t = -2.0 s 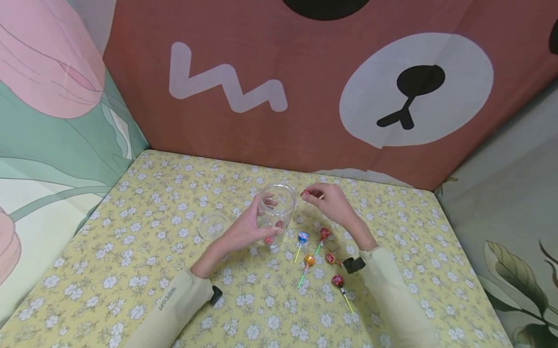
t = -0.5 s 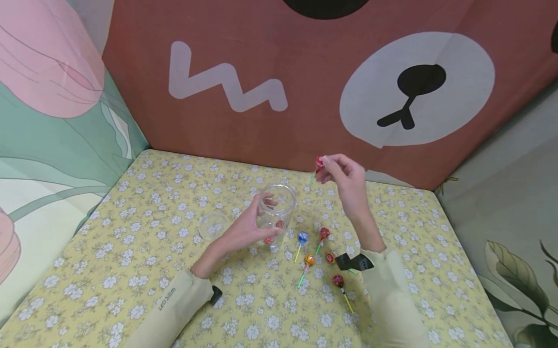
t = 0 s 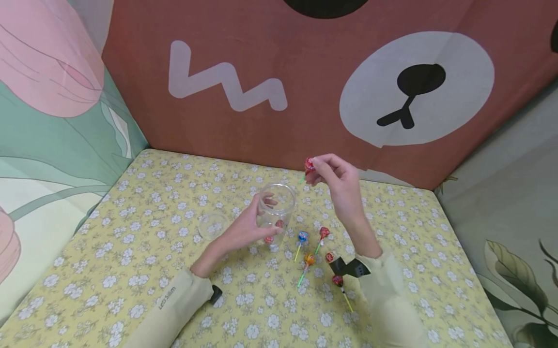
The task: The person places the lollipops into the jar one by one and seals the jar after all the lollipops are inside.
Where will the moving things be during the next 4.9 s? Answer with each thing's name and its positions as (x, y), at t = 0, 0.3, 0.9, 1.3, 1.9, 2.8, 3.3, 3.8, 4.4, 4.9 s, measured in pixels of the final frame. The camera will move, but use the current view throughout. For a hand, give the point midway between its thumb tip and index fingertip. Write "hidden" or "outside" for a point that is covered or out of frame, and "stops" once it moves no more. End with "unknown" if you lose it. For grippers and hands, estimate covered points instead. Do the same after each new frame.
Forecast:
red lollipop: (309, 166) (300, 170) (287, 177) (283, 183) (281, 186) hidden hidden hidden hidden hidden
right hand: (313, 164) (303, 168) (291, 175) (286, 179) (285, 181) (297, 179) (299, 179) (302, 181) (312, 186) (321, 192)

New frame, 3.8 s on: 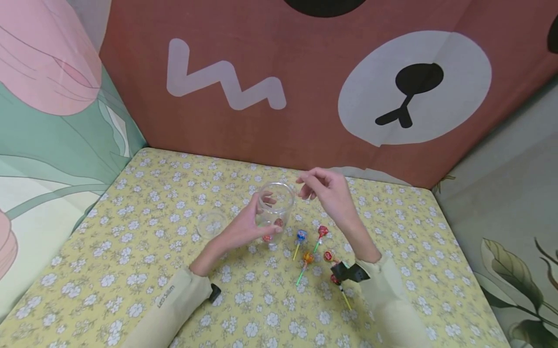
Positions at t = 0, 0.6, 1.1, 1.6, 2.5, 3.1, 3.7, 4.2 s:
right hand: (301, 179) (311, 185) (320, 190) (328, 197) (333, 212) (330, 221) (324, 229) (324, 232)

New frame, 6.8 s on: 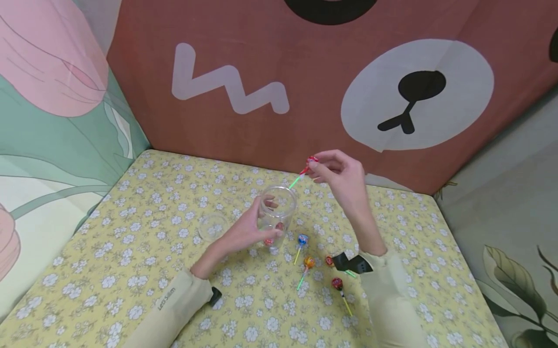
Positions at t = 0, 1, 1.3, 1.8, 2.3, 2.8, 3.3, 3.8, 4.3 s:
red lollipop with green stick: (308, 166) (292, 175) (291, 177) (288, 181) hidden hidden hidden hidden hidden
right hand: (314, 161) (296, 172) (294, 174) (291, 179) (291, 182) (295, 183) (295, 184) (301, 184) (304, 184)

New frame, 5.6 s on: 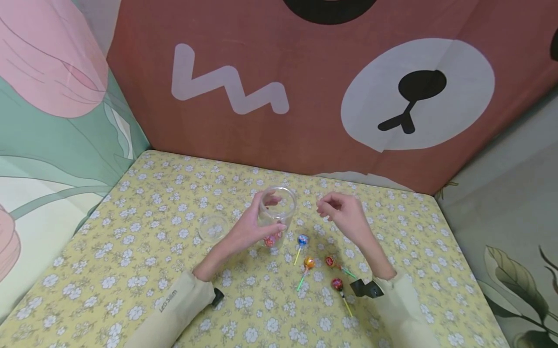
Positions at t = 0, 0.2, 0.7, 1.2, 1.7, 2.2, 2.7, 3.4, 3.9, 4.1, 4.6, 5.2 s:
blue lollipop with yellow stick: (302, 242) (302, 242) (302, 242) (302, 242) (302, 242) (302, 242) (302, 243) (301, 240) (298, 240) (297, 240) (299, 238) (314, 211)
right hand: (319, 205) (320, 209) (317, 218) (317, 221) (311, 229) (308, 233) (305, 237) (302, 239) (299, 240) (299, 240) (300, 238) (315, 211)

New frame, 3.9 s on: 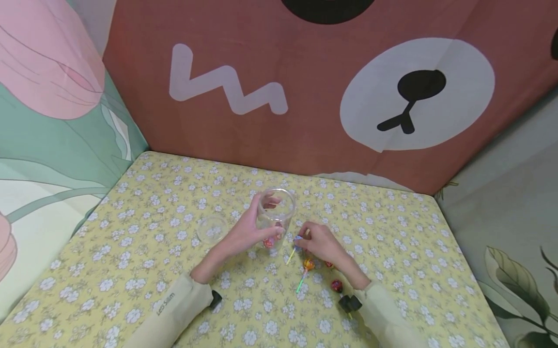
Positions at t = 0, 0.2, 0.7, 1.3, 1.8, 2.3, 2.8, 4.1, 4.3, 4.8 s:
blue lollipop with yellow stick: (297, 242) (297, 242) (298, 239) (313, 212) (318, 189) (316, 177) (309, 173) (293, 181) stops
right hand: (299, 241) (298, 242) (300, 239) (314, 212) (320, 187) (319, 176) (311, 173) (294, 180) stops

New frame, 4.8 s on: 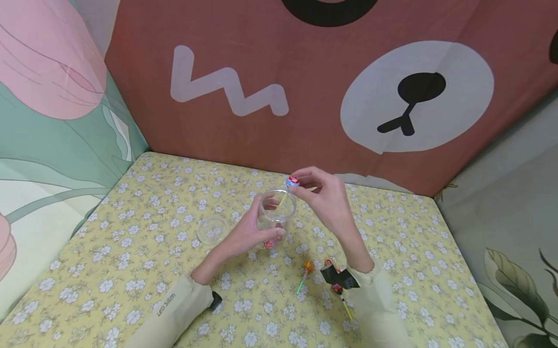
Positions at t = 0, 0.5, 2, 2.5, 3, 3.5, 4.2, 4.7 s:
right hand: (293, 183) (296, 181) (307, 185) (317, 192) (325, 204) (327, 223) (330, 246) (329, 263)

